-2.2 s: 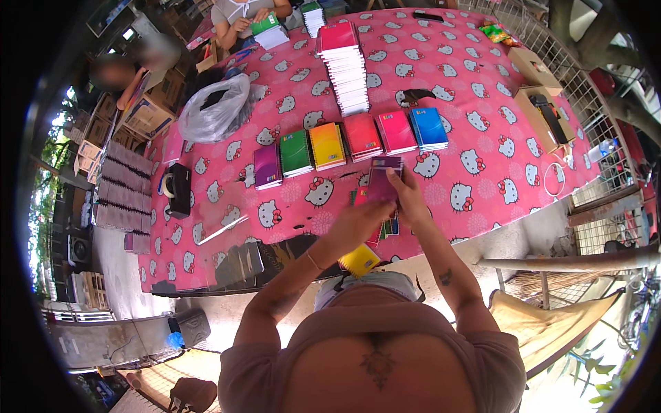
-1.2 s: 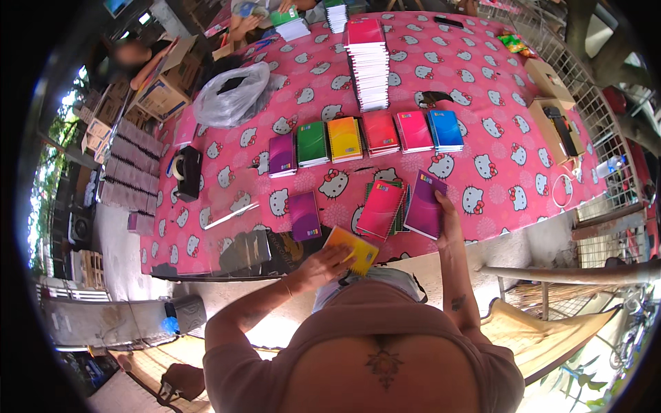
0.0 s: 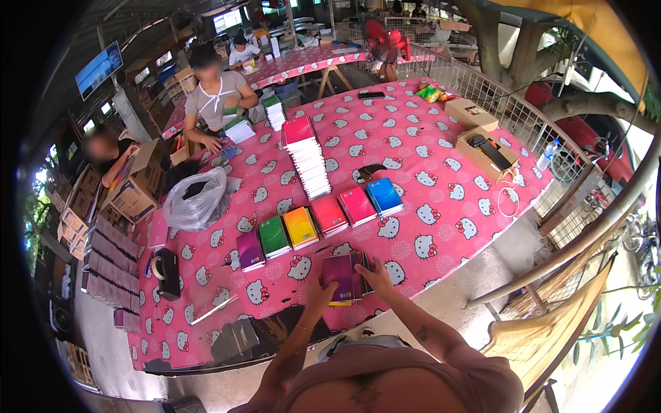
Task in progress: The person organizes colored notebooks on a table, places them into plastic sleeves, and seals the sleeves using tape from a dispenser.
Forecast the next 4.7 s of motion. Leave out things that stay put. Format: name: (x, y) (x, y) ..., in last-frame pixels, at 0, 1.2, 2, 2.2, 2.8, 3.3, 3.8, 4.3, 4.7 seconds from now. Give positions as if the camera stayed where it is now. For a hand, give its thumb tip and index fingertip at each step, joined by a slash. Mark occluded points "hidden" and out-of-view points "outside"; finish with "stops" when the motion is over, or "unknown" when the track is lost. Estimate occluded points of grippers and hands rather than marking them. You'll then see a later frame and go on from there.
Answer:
stack of assorted spiral notebooks: (351, 278) (275, 314) (275, 310) (221, 320) (223, 304) stops
left hand: (335, 282)/(329, 272) (295, 318)/(277, 291) (290, 317)/(270, 291) (213, 311)/(215, 309) (215, 293)/(221, 307) (206, 295)/(215, 304) (224, 343)/(220, 341) (209, 326)/(207, 323) (219, 332)/(217, 330)
right hand: (357, 267)/(366, 259) (282, 323)/(299, 285) (286, 320)/(289, 290) (259, 319)/(256, 294) (251, 319)/(250, 292) (246, 300)/(246, 297) (257, 337)/(253, 334) (238, 321)/(239, 317) (254, 334)/(252, 326)

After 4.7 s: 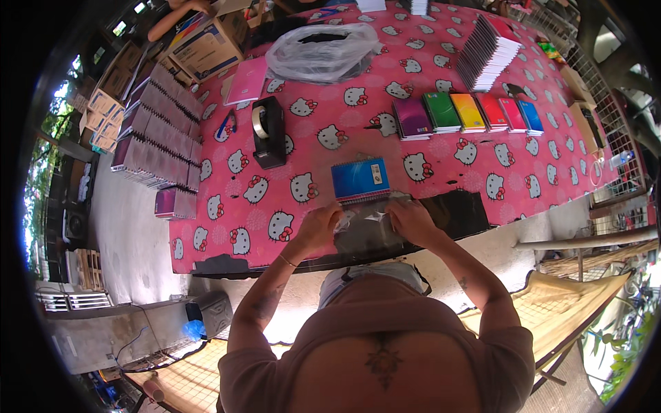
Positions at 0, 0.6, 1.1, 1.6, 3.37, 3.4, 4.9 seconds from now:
clear plastic wrapping sheet: (364, 210) (359, 196) (355, 183) (359, 167) (337, 177) (341, 177) (360, 175)
left hand: (342, 218)/(337, 216) (324, 188)/(327, 190) (317, 186)/(322, 189) (348, 145)/(347, 142) (352, 151)/(346, 136) (357, 150)/(350, 133) (356, 184)/(341, 190)
right hand: (390, 222)/(390, 211) (388, 173)/(387, 177) (357, 215)/(354, 193) (359, 213)/(353, 194) (370, 198)/(366, 178) (370, 198)/(365, 179) (371, 202)/(369, 186)

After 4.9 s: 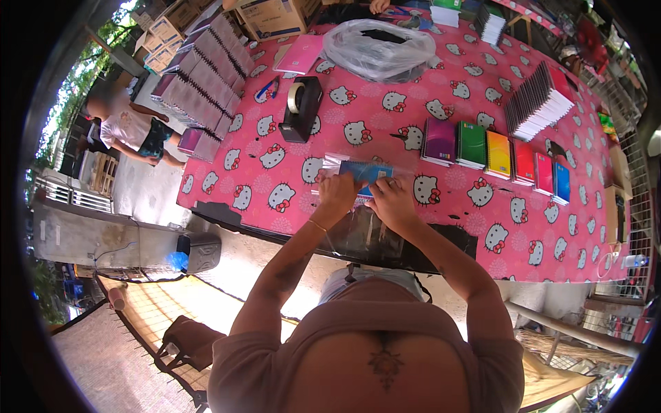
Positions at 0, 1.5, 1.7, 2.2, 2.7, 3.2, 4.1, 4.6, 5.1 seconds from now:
stack of assorted spiral notebooks: (366, 178) (364, 173) (355, 181) (349, 185) (347, 186) (360, 182) (359, 187) (350, 176) (364, 178)
clear plastic wrapping sheet: (362, 176) (363, 164) (354, 172) (349, 177) (347, 178) (361, 175) (360, 182) (351, 173) (365, 175)
left hand: (364, 183)/(348, 183) (354, 187)/(350, 155) (299, 134)/(289, 123) (286, 132)/(289, 131) (334, 165)/(341, 152) (358, 162)/(365, 158) (346, 183)/(351, 169) (319, 140)/(309, 122) (290, 129)/(293, 130)
right hand: (371, 205)/(373, 189) (377, 189)/(382, 149) (366, 186)/(363, 170) (342, 183)/(342, 166) (338, 183)/(341, 163) (370, 199)/(366, 175) (363, 182)/(363, 174) (357, 165)/(361, 146) (373, 164)/(379, 148)

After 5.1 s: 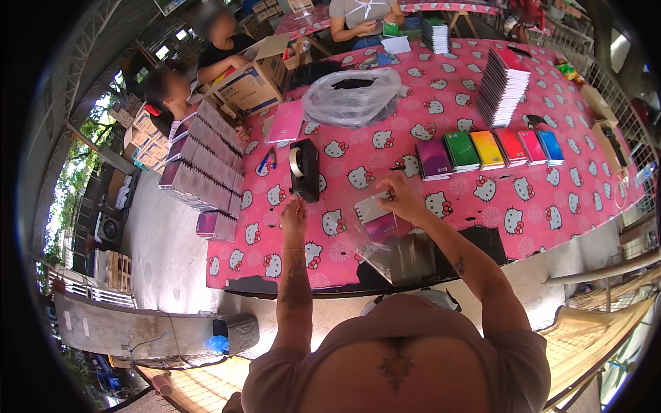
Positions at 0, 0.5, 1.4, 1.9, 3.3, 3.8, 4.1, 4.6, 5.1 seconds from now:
stack of assorted spiral notebooks: (376, 217) (375, 220) (379, 219) (378, 235) (372, 236) (375, 237) (378, 240) (379, 245) (364, 247)
clear plastic wrapping sheet: (376, 214) (376, 217) (380, 223) (376, 229) (372, 232) (375, 232) (377, 235) (378, 237) (363, 243)
left hand: (293, 196)/(296, 196) (369, 197)/(361, 191) (374, 227)/(356, 213) (292, 185)/(291, 186) (360, 221)/(363, 216) (371, 213)/(360, 185) (370, 232)/(368, 210) (374, 229)/(371, 212) (268, 196)/(258, 194)
right hand: (379, 202)/(380, 185) (376, 202)/(380, 182) (387, 229)/(380, 218) (390, 214)/(388, 197) (399, 233)/(399, 212) (390, 217)/(384, 207) (380, 221)/(373, 207) (385, 232)/(381, 214) (368, 227)/(366, 212)

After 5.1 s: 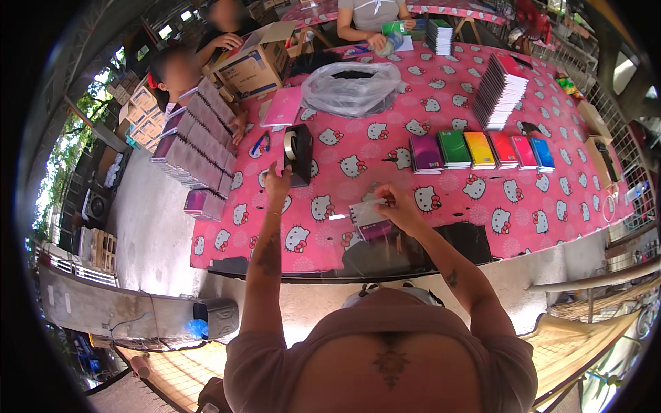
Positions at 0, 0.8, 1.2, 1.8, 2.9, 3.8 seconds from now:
stack of assorted spiral notebooks: (371, 219) (381, 212) (384, 212) (310, 202) (240, 179) hidden
clear plastic wrapping sheet: (371, 215) (382, 208) (385, 208) (310, 202) (240, 179) hidden
blue spiral notebook: (542, 153) (542, 153) (542, 153) (542, 153) (542, 153) (574, 208)
left hand: (284, 166)/(275, 163) (295, 165)/(293, 168) (381, 202)/(381, 198) (333, 224)/(315, 206) (461, 200)/(464, 182) (544, 183)/(551, 176)
right hand: (375, 209)/(376, 195) (392, 205)/(386, 198) (393, 207)/(394, 183) (412, 227)/(409, 220) (521, 194)/(530, 180) (545, 236)/(550, 223)

